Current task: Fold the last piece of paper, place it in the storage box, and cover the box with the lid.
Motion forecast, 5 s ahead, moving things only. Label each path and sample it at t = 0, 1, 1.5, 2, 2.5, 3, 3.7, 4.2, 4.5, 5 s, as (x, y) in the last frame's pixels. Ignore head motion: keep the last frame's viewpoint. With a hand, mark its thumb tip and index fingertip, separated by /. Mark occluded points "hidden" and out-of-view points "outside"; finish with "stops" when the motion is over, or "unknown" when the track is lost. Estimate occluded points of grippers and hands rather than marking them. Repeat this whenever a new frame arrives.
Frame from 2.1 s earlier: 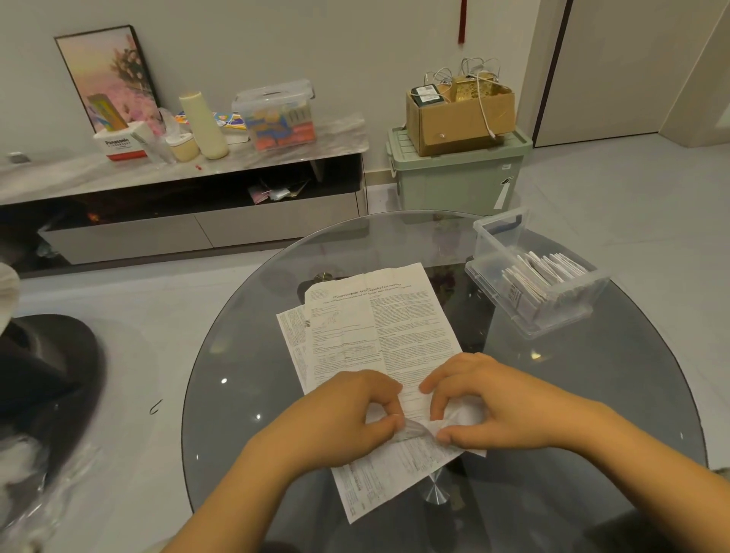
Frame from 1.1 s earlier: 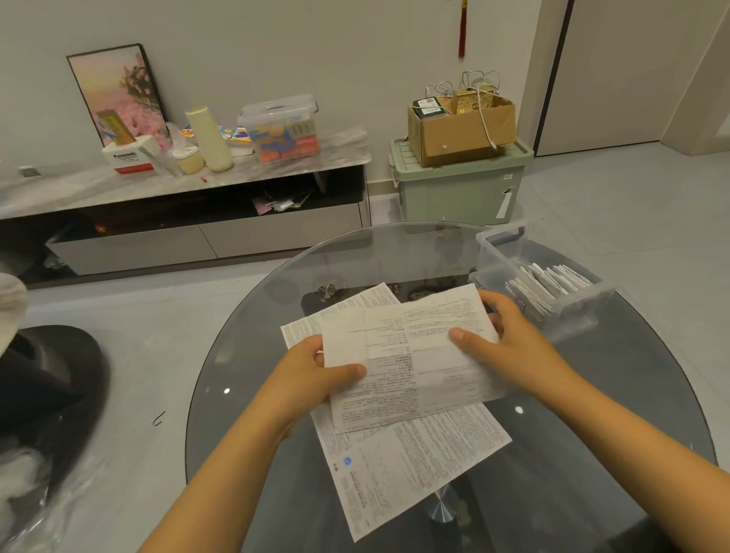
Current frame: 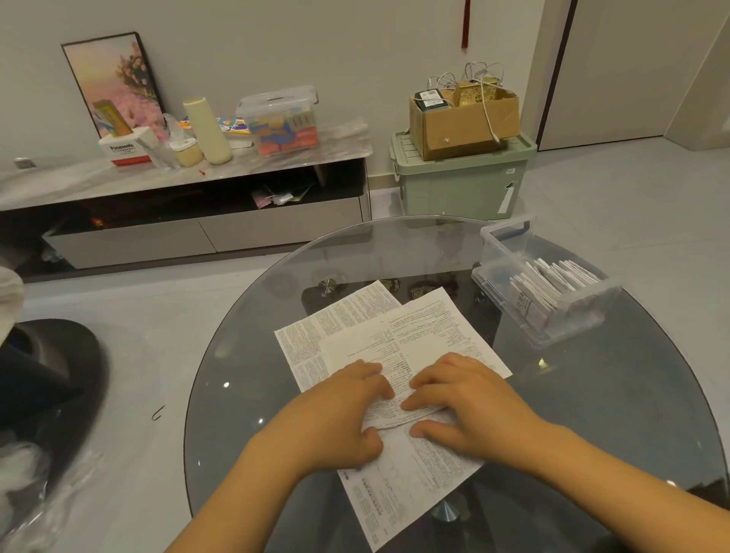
white printed paper leaflet: (411, 351) (396, 338) (407, 367) (408, 370) (412, 369) (405, 363) (404, 360) (397, 351) stops
left hand: (384, 421)/(402, 380) (351, 355)/(349, 324) (392, 398)/(350, 308) (371, 403)/(339, 316) (424, 405)/(424, 356) (451, 433)/(434, 350) (394, 371)/(417, 359) (387, 362)/(365, 303) (385, 367)/(380, 327) (395, 367)/(393, 370)
right hand: (410, 429)/(401, 410) (450, 353)/(436, 349) (428, 398)/(442, 369) (446, 410)/(458, 311) (450, 367)/(442, 327) (455, 358)/(439, 353) (441, 341)/(439, 367) (416, 363)/(416, 348) (418, 364)/(413, 324) (402, 386)/(400, 371)

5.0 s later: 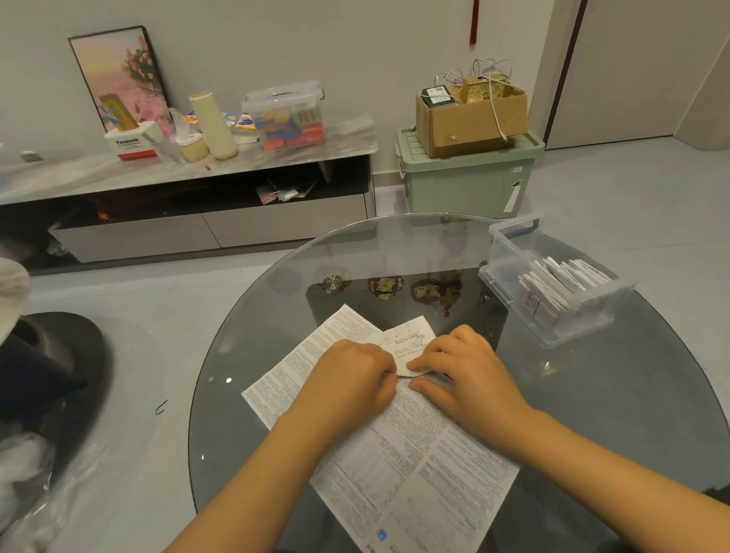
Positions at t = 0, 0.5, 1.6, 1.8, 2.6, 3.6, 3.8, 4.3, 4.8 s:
white printed paper leaflet: (406, 348) (415, 360) (420, 366) (422, 372) (437, 354) (598, 226) (605, 227) (585, 255) (595, 262)
left hand: (402, 364)/(399, 367) (404, 363)/(410, 356) (414, 365)/(419, 346) (427, 383)/(427, 348) (427, 336)/(439, 334) (589, 260)/(599, 269) (604, 263)/(595, 275) (593, 264)/(593, 276) (586, 266)/(606, 260)
right hand: (409, 383)/(407, 368) (436, 362)/(434, 364) (435, 356)/(423, 331) (427, 372)/(417, 345) (458, 354)/(458, 360) (630, 235)/(623, 241) (631, 240)/(627, 246) (622, 254)/(610, 257) (614, 255)/(604, 261)

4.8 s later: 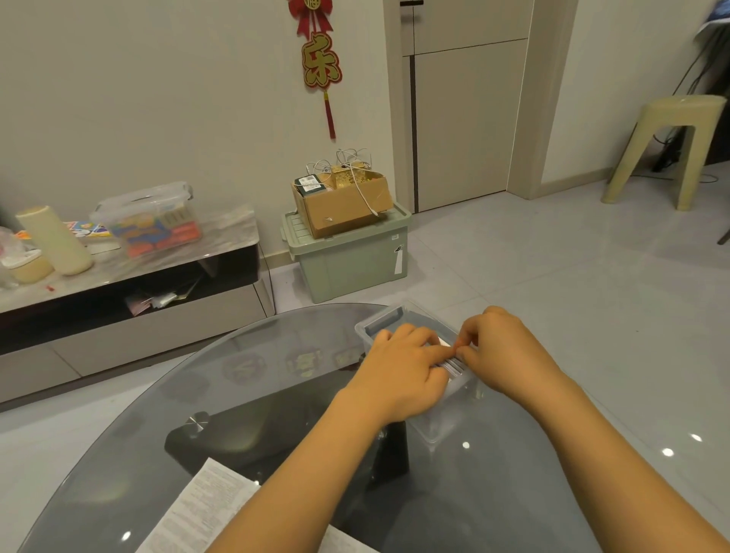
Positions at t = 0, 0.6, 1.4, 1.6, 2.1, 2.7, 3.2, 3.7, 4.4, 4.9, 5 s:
printed paper leaflet with blue logo: (211, 515) (211, 515) outside outside outside outside (334, 544) outside outside (327, 536) (330, 537)
left hand: (438, 361)/(459, 343) (373, 423)/(394, 378) outside/(316, 543) outside/(320, 534) outside outside outside/(230, 501) outside/(305, 551) outside outside/(248, 487) outside/(252, 481)
right hand: (462, 339)/(457, 345) (398, 390)/(393, 383) outside outside outside (338, 536)/outside (364, 511)/(373, 452) outside/(326, 495) outside (375, 543)/(344, 452) (377, 541)/(343, 471)

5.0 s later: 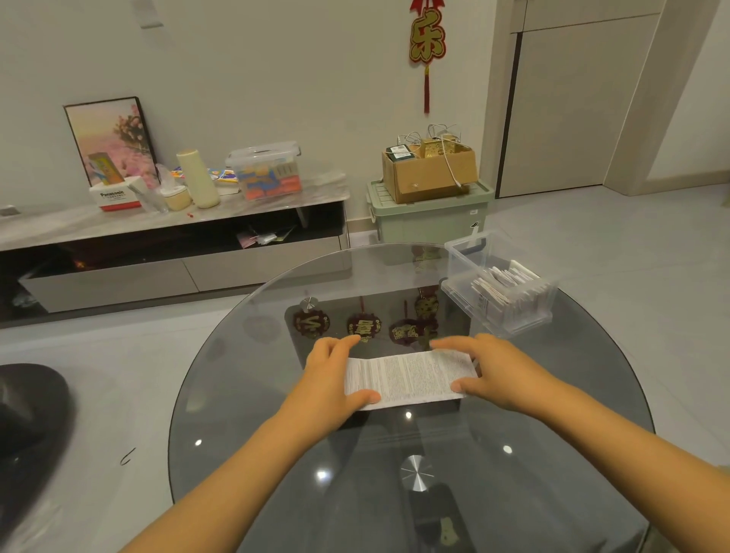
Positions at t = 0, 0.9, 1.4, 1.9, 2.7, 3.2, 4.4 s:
printed paper leaflet with blue logo: (409, 379) (403, 385) (392, 376) (388, 384) (389, 389) (385, 391) (460, 287)
left hand: (379, 391)/(359, 327) (428, 413)/(425, 377) (393, 390)/(369, 319) (394, 396)/(389, 368) (375, 385)/(385, 368) (378, 389)/(378, 359) (431, 275)/(442, 271)
right hand: (448, 383)/(427, 333) (450, 382)/(422, 381) (407, 367)/(380, 329) (398, 398)/(382, 370) (387, 376)/(384, 367) (385, 386)/(374, 367) (467, 285)/(460, 287)

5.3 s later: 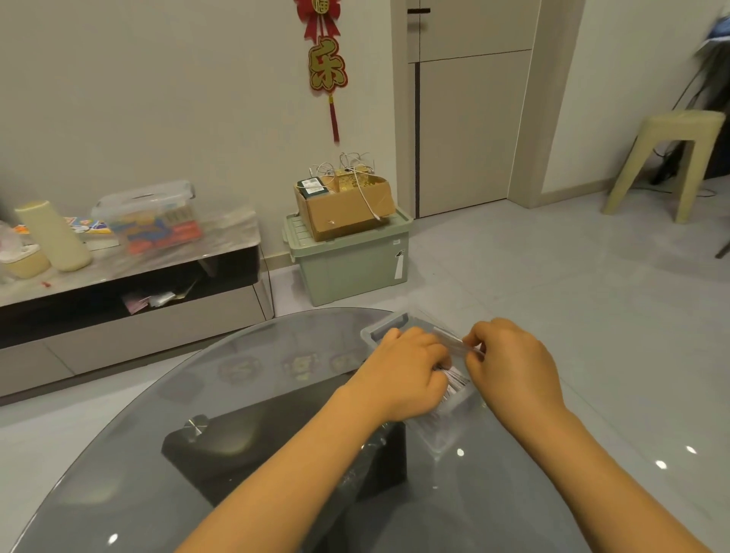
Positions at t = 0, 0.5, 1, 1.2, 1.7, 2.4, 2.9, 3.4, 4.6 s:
printed paper leaflet with blue logo: (453, 341) (453, 360) hidden hidden hidden hidden hidden hidden hidden
clear plastic storage box: (424, 374) (424, 374) (417, 373) (390, 358) (290, 429) (284, 433) (283, 445) (279, 431) (281, 435)
clear plastic lid: (428, 411) (428, 411) (428, 411) (428, 411) (428, 411) (418, 396) (347, 364) (283, 439) (269, 421)
left hand: (439, 367)/(445, 368) (440, 373)/(459, 348) (389, 387)/(405, 387) (381, 395)/(401, 387) (307, 444)/(327, 402) (318, 445)/(323, 408) (262, 430)/(257, 391) (203, 440)/(207, 424) (215, 461)/(212, 450)
right hand: (480, 344)/(469, 341) (469, 349)/(461, 350) (474, 348)/(459, 332) (454, 338)/(443, 316) (385, 415)/(382, 394) (399, 435)/(412, 380) (344, 420)/(362, 341) (306, 465)/(303, 372) (313, 437)/(307, 381)

